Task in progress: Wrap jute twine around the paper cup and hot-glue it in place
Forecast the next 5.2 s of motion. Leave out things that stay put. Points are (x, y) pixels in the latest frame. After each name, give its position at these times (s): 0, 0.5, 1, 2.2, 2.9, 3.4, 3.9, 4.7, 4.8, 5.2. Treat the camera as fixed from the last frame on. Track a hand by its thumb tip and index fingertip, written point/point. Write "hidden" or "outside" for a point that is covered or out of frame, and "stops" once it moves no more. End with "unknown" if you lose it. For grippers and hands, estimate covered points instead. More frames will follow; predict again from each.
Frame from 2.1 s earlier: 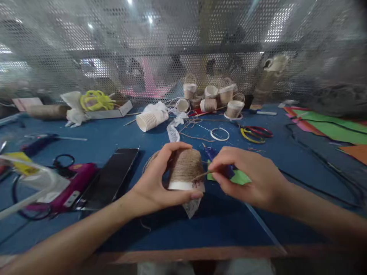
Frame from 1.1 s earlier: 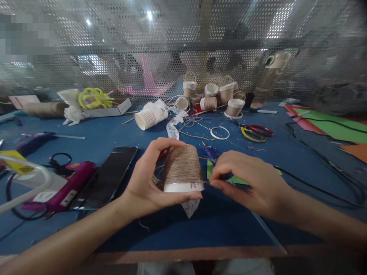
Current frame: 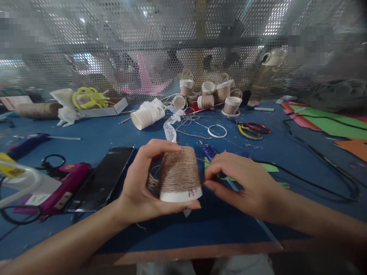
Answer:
twine-wrapped paper cup: (180, 174) (181, 176) (181, 177) (179, 173) (187, 175) (188, 177) (189, 177) (193, 202) (194, 204) (193, 194)
blue hot glue gun: (211, 152) (211, 152) (211, 152) (211, 152) (211, 152) (211, 152) (211, 152) (211, 152) (211, 152) (221, 161)
jute twine: (202, 183) (203, 186) (202, 186) (203, 189) (207, 190) (206, 188) (207, 187) (220, 191) (220, 192) (217, 176)
left hand: (199, 213)/(180, 150) (197, 214)/(177, 149) (199, 219)/(178, 151) (191, 221)/(174, 146) (198, 207)/(196, 157) (199, 206)/(195, 160) (198, 204)/(192, 161) (204, 239)/(210, 185) (201, 241)/(216, 182) (195, 228)/(197, 142)
right hand: (205, 184)/(208, 187) (203, 186)/(209, 189) (201, 187)/(208, 190) (201, 193)/(203, 168) (201, 201)/(198, 151) (205, 190)/(197, 151) (208, 190)/(196, 151) (214, 175)/(203, 172) (214, 174)/(197, 165) (225, 156)/(230, 159)

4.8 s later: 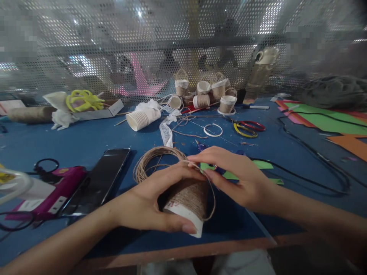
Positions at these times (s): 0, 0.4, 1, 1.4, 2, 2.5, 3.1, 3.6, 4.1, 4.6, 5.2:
twine-wrapped paper cup: (188, 203) (186, 194) (182, 179) (179, 170) (175, 169) (170, 164) stops
blue hot glue gun: (218, 167) (215, 160) (220, 163) (222, 146) (268, 155) (260, 165) (263, 167) stops
jute twine: (213, 191) (209, 175) (195, 152) (188, 139) (185, 138) (181, 136) (182, 137) (182, 138) (185, 141) stops
left hand: (194, 240)/(209, 181) (188, 227)/(189, 141) (178, 197)/(175, 127) (172, 173)/(168, 123) (166, 170)/(167, 125) (160, 168)/(161, 123) (167, 175)/(161, 124) (168, 177)/(160, 123) (173, 183)/(164, 125) (170, 181)/(163, 125) (167, 180)/(164, 127)
right hand: (208, 173)/(189, 164) (220, 155)/(224, 158) (233, 169)/(226, 162) (231, 154)/(225, 142) (227, 162)/(240, 167) (229, 173)/(249, 170) (231, 172)/(251, 170) (231, 172)/(253, 171) (230, 172)/(252, 172) (230, 170)/(253, 170) (231, 168)/(253, 171)

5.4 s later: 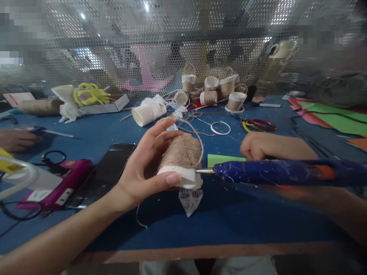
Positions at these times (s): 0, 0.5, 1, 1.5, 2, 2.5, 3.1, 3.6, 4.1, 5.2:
blue hot glue gun: (282, 172) (281, 173) (278, 173) (278, 171) (278, 169) (284, 162) (280, 169) (280, 172) (277, 178) (279, 178)
jute twine: (198, 136) (213, 147) (211, 147) (212, 147) (211, 147) (212, 145) (212, 146) (213, 146) (213, 147) (209, 144)
left hand: (179, 178)/(176, 121) (185, 179)/(185, 133) (184, 180)/(184, 135) (183, 181)/(184, 134) (184, 180)/(185, 134) (183, 174)/(182, 132) (185, 176)/(184, 134) (185, 178)/(185, 135) (188, 181)/(185, 134) (180, 174)/(180, 129)
right hand: (243, 169)/(270, 173) (246, 167)/(269, 173) (245, 169)/(267, 172) (244, 169)/(267, 173) (246, 170)/(266, 174) (246, 167)/(268, 170) (245, 171)/(265, 172) (247, 170)/(266, 173) (248, 172)/(266, 176) (251, 169)/(268, 175)

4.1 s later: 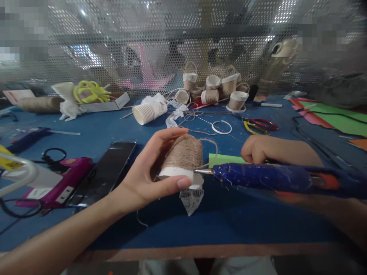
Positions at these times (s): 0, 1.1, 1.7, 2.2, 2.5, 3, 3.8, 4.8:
blue hot glue gun: (281, 179) (282, 179) (282, 180) (282, 180) (281, 180) (280, 185) (279, 185) (276, 187)
jute twine: (216, 146) (212, 143) (211, 145) (208, 140) (207, 139) (207, 143) stops
left hand: (190, 180)/(187, 133) (182, 173)/(182, 127) (181, 175)/(183, 129) (172, 164)/(177, 125) (172, 163)/(177, 126) (175, 164)/(182, 130) (175, 161)/(182, 130) (180, 162)/(184, 134)

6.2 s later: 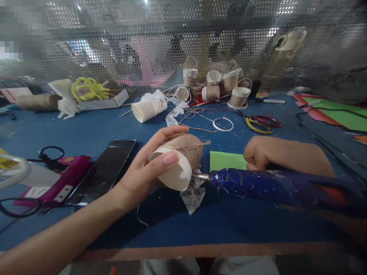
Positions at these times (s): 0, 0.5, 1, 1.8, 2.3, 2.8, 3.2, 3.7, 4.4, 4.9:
twine-wrapped paper cup: (179, 161) (179, 162) (179, 162) (179, 160) (178, 160) (179, 164) (181, 166) (187, 170) (184, 171) (185, 174)
blue hot glue gun: (282, 188) (281, 196) (280, 206) (279, 209) (285, 172) (289, 145) (227, 151) stops
jute twine: (209, 143) (209, 145) (210, 147) (211, 145) (210, 146) (208, 144) (212, 161) (213, 176) (212, 184) (213, 187)
left hand: (179, 151)/(187, 132) (173, 145)/(187, 134) (172, 139)/(187, 136) (174, 132)/(190, 135) (172, 131)/(189, 135) (176, 143)/(186, 135) (195, 192)/(190, 135) (209, 202)/(196, 141) (213, 204)/(197, 148) (214, 215)/(200, 149)
right hand: (250, 167)/(270, 179) (253, 164)/(267, 183) (247, 164)/(264, 186) (248, 166)/(261, 186) unknown

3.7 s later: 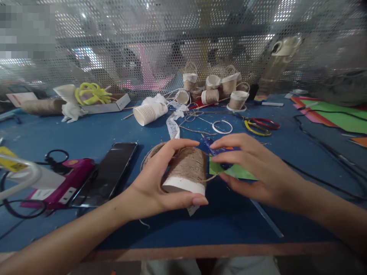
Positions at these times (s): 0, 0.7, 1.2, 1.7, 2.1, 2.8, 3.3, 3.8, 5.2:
twine-wrapped paper cup: (187, 172) (184, 173) (185, 175) (185, 176) (187, 177) (192, 181) (193, 184) (195, 185) (199, 177)
jute twine: (212, 178) (211, 186) (212, 188) (213, 185) (212, 190) (211, 196) (212, 200) (213, 202) (214, 190)
left hand: (208, 202)/(196, 144) (211, 204)/(196, 151) (212, 214)/(199, 152) (214, 217)/(201, 155) (216, 222)/(200, 156) (218, 235)/(199, 155) (220, 238)/(201, 158) (220, 249)/(202, 158) (207, 207)/(216, 145)
right hand: (226, 168)/(215, 157) (222, 196)/(225, 202) (220, 191)/(227, 200) (220, 185)/(228, 195) (216, 191)/(228, 202) (211, 201)/(222, 210) (212, 205)/(221, 214) (211, 210)/(222, 215) (210, 197)/(230, 205)

